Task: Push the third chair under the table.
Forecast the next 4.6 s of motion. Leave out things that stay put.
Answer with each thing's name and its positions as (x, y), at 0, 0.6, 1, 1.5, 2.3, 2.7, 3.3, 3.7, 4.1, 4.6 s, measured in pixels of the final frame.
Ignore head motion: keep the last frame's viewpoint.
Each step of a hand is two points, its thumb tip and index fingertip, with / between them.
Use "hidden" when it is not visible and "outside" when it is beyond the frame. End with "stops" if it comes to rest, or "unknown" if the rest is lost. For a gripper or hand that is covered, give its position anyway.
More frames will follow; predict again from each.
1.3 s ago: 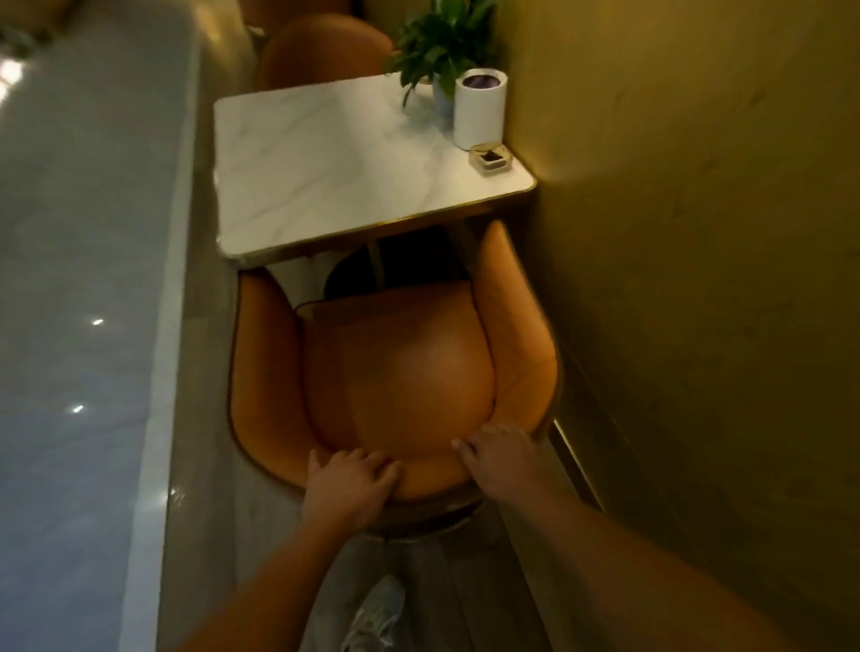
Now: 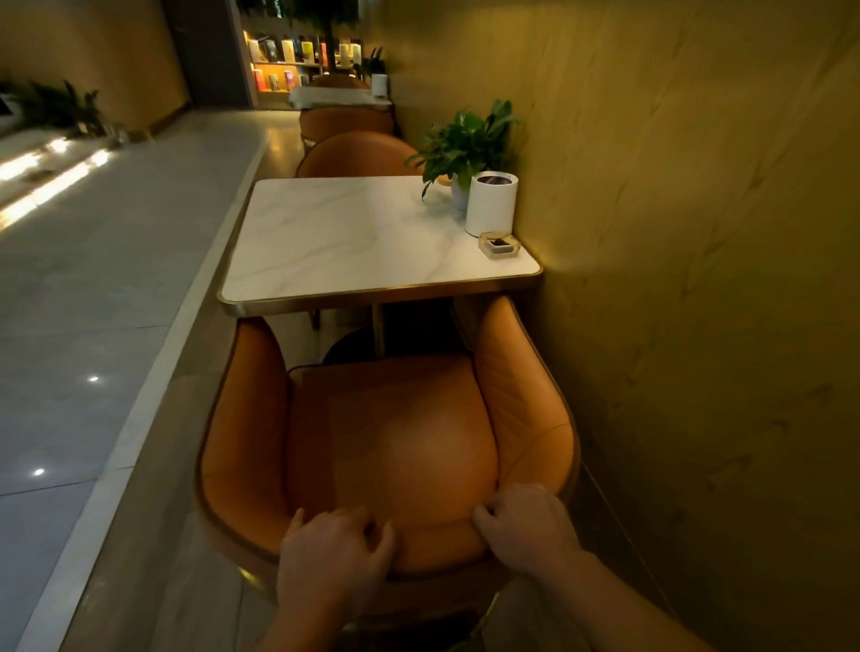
orange leather armchair: (390, 457) (403, 463) (400, 461) (408, 460) (418, 465) (426, 468) (438, 449) stops
left hand: (396, 514)/(371, 538) (422, 518)/(398, 545) (422, 519)/(393, 547) (435, 509)/(404, 547) (453, 526)/(416, 564) (449, 515)/(424, 551) (462, 495)/(439, 512) (466, 493)/(443, 530) (466, 492)/(444, 520) (457, 492)/(433, 521)
right hand: (468, 499)/(497, 536) (492, 494)/(511, 524) (490, 489)/(495, 496) (499, 482)/(511, 502) (518, 496)/(529, 519) (520, 487)/(528, 502) (537, 470)/(534, 478) (535, 463)/(534, 471) (535, 462)/(532, 472) (534, 468)/(538, 488)

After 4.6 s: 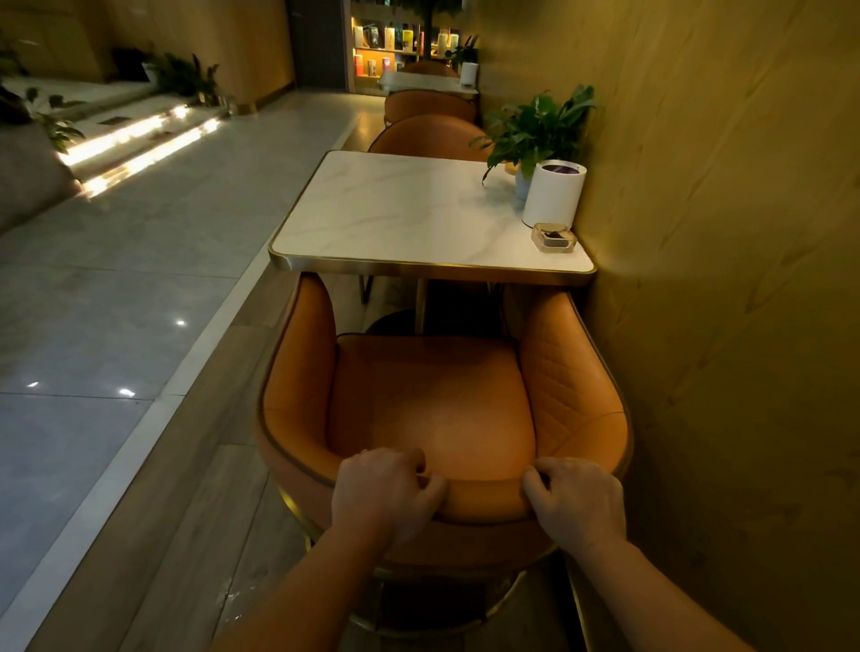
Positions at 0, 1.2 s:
right hand: (529, 459)/(533, 484) (514, 457)/(515, 447)

